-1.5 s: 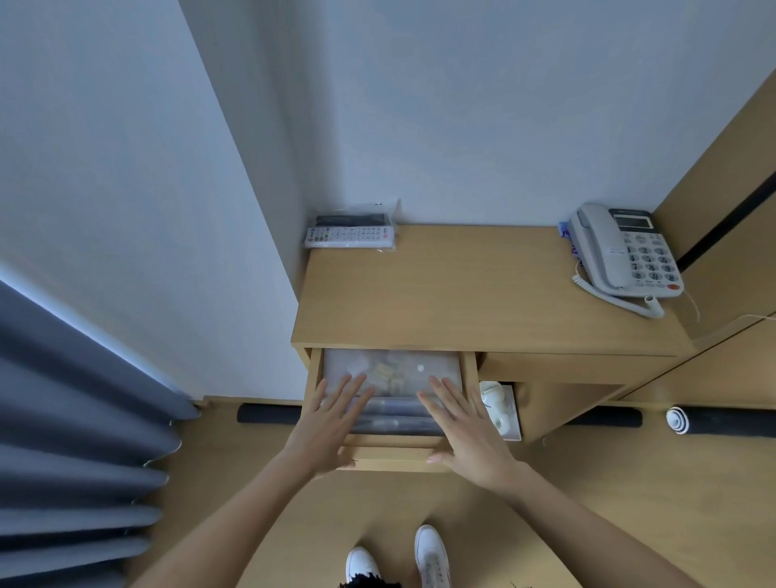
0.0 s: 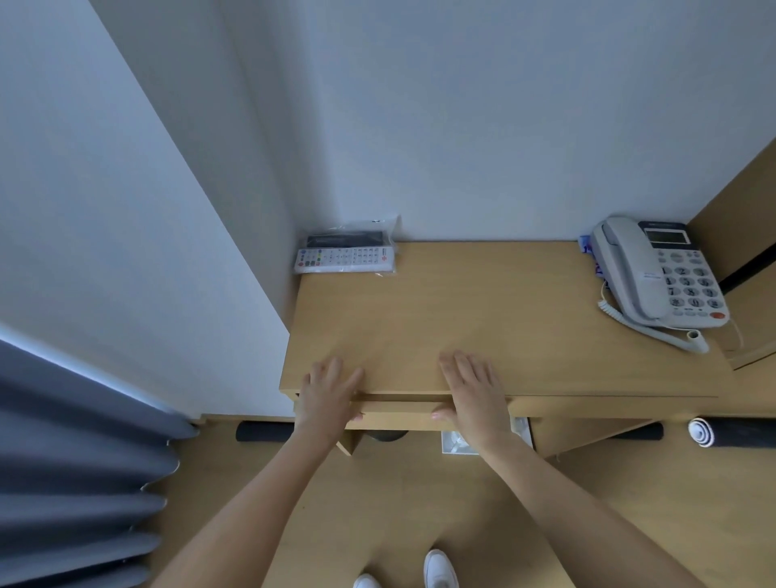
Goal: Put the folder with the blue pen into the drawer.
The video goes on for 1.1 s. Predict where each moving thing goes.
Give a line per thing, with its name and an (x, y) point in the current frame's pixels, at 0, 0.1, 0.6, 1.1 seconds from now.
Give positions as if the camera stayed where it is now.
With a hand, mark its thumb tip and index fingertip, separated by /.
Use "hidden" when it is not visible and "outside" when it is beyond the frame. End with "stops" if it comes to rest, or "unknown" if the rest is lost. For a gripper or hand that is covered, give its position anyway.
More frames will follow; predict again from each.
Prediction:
left hand: (364, 407)/(357, 363) (361, 411)/(355, 367) (354, 423)/(354, 373) (320, 429)/(335, 371)
right hand: (433, 434)/(446, 366) (432, 427)/(446, 365) (434, 412)/(448, 361) (470, 421)/(451, 361)

